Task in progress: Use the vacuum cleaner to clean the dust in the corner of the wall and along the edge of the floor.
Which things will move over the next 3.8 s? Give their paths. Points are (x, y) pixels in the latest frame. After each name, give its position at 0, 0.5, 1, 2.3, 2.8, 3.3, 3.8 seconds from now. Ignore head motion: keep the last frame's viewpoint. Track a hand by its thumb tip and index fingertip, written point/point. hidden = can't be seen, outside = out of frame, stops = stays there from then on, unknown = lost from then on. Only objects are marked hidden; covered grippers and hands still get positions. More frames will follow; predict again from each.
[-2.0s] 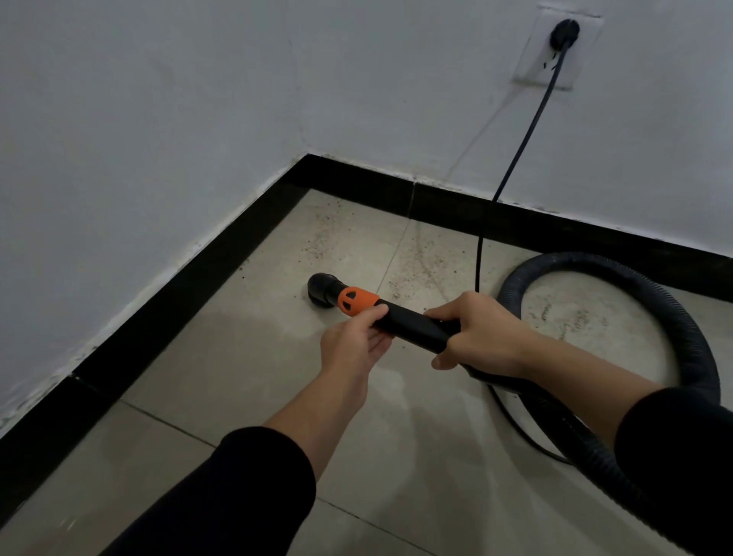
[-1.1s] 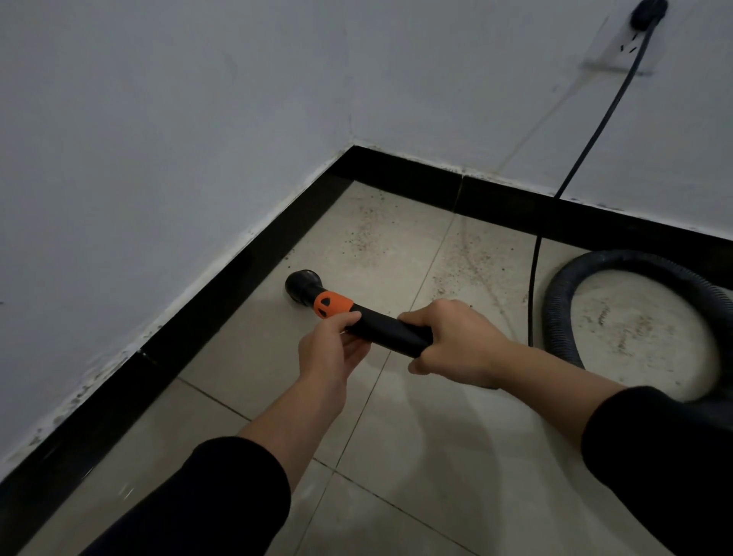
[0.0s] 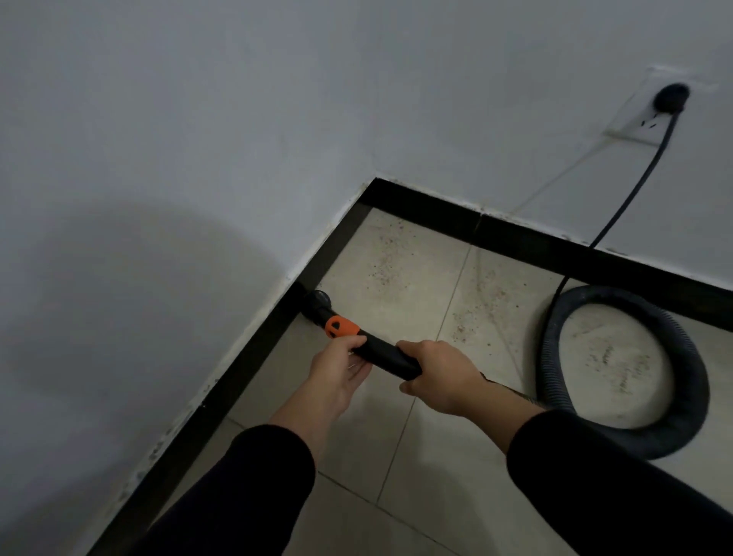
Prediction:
vacuum hose with black and orange brush nozzle: (378, 352) (391, 340) (396, 320) (410, 337) (427, 337) (446, 341) (467, 336)
left hand: (366, 343)/(365, 342) (378, 331)/(373, 329) (384, 311)/(381, 310) (402, 321)/(398, 325) (420, 320)/(417, 323) (437, 322)/(433, 325) (460, 319)/(454, 322)
right hand: (399, 381)/(395, 359) (412, 361)/(403, 342) (416, 343)/(409, 325) (430, 365)/(423, 347) (446, 367)/(443, 351) (463, 372)/(454, 351) (484, 370)/(481, 353)

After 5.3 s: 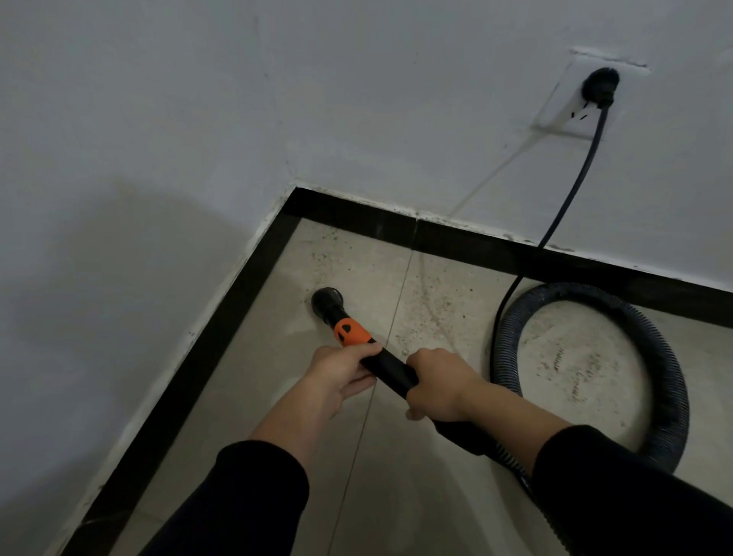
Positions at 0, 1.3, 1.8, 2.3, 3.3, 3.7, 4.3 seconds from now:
vacuum hose with black and orange brush nozzle: (387, 366) (332, 354) (357, 349) (381, 351) (321, 359) (321, 381) (334, 335)
left hand: (381, 349)/(371, 354) (322, 336)/(315, 341) (347, 328)/(343, 330) (370, 330)/(366, 333) (307, 339)/(302, 343) (309, 365)/(307, 367) (321, 317)/(318, 319)
right hand: (403, 406)/(408, 378) (354, 379)/(354, 363) (375, 377)/(378, 363) (395, 380)/(400, 368) (334, 386)/(337, 367) (342, 416)/(342, 391) (351, 358)/(348, 346)

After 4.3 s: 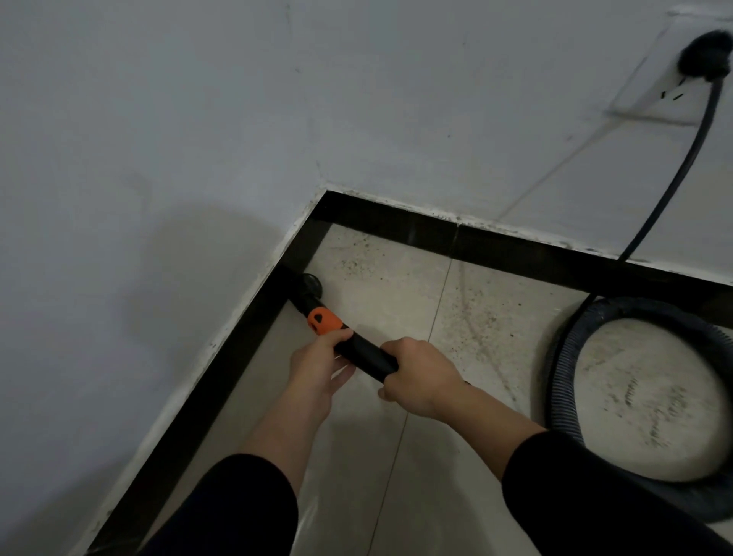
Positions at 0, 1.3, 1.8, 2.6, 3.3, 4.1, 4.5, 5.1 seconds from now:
vacuum hose with black and orange brush nozzle: (364, 353) (399, 338) (429, 349) (473, 376) (538, 485) (526, 470) (471, 389) (406, 325)
left hand: (351, 333)/(347, 334) (388, 314)/(383, 310) (419, 322)/(414, 321) (464, 349)/(460, 350) (511, 454)/(491, 451) (500, 440)/(488, 441) (457, 360)/(448, 363) (399, 306)/(392, 306)
right hand: (383, 381)/(380, 367) (409, 365)/(415, 357) (434, 381)/(445, 373) (480, 416)/(493, 405) (579, 555)/(566, 522) (568, 537)/(560, 498) (493, 441)/(492, 408) (419, 368)/(422, 342)

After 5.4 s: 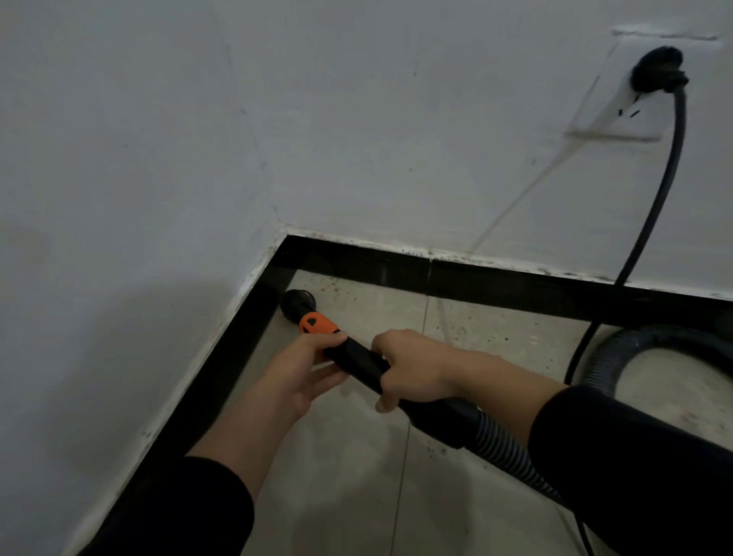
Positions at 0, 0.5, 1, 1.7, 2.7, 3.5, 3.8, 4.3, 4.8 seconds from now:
vacuum hose with black and orange brush nozzle: (361, 362) (362, 353) (365, 338) (361, 330) (407, 350) (451, 370) (478, 382) (496, 397) (505, 453)
left hand: (348, 340)/(342, 339) (348, 333)/(346, 333) (353, 318)/(347, 317) (349, 311)/(344, 311) (398, 329)/(393, 329) (445, 349)/(434, 346) (471, 358)/(456, 351) (486, 371)/(470, 364) (493, 424)/(482, 419)
right hand: (372, 400)/(369, 366) (374, 387)/(367, 353) (376, 368)/(367, 338) (370, 360)/(365, 339) (419, 384)/(416, 366) (462, 408)/(464, 393) (491, 421)/(499, 409) (509, 438)/(513, 422) (530, 509)/(538, 487)

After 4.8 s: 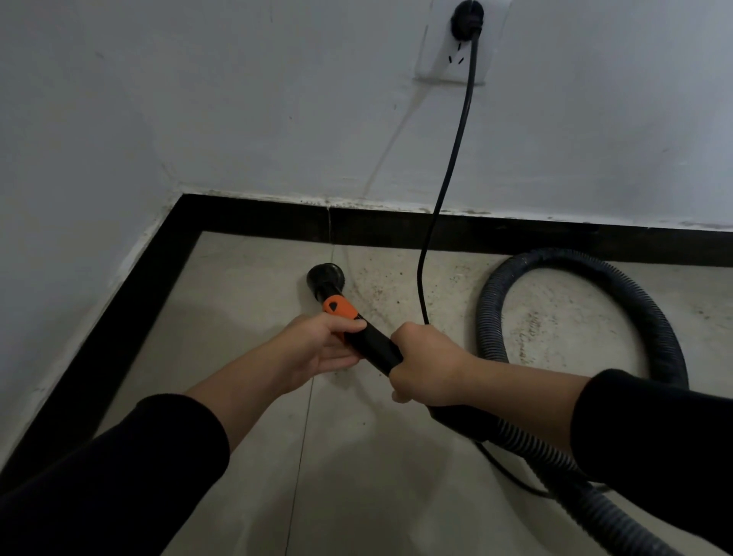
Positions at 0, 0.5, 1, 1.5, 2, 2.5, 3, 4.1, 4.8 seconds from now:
vacuum hose with black and orange brush nozzle: (376, 346) (381, 375) (389, 424) (400, 463) (422, 487) (440, 454) (426, 414) (401, 333) (422, 324)
left hand: (366, 327)/(364, 328) (372, 356)/(364, 354) (373, 397)/(364, 396) (382, 433)/(382, 434) (402, 457)/(404, 463) (420, 423)/(418, 429) (412, 389)/(409, 393) (393, 312)/(390, 316) (388, 280)/(385, 293)
right hand: (391, 381)/(395, 363) (410, 415)/(411, 393) (411, 488)/(420, 445) (430, 524)/(439, 498) (468, 550)/(472, 524) (485, 511)/(486, 491) (463, 468)/(466, 455) (411, 369)/(418, 362) (529, 386)/(514, 387)

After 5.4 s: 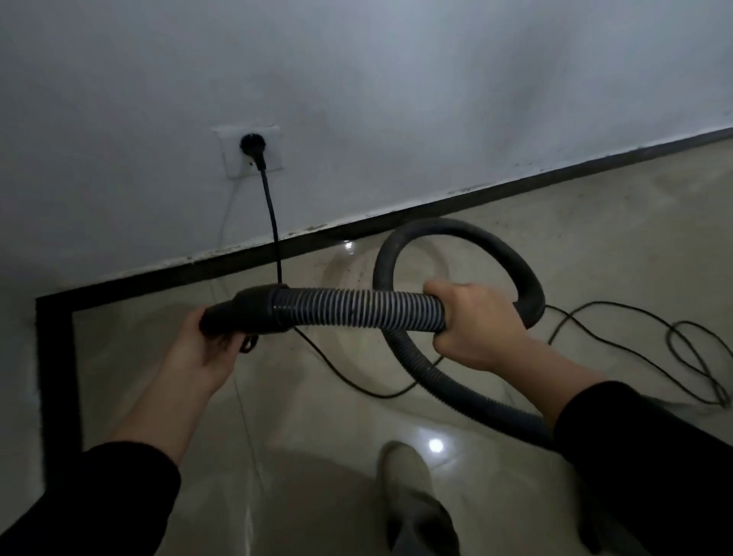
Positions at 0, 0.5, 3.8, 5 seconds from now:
vacuum hose with black and orange brush nozzle: (246, 313) outside (672, 371) (464, 445)
left hand: (213, 307)/(226, 308) (22, 194)/(77, 215) (693, 258)/(581, 286) (449, 396)/(426, 389)

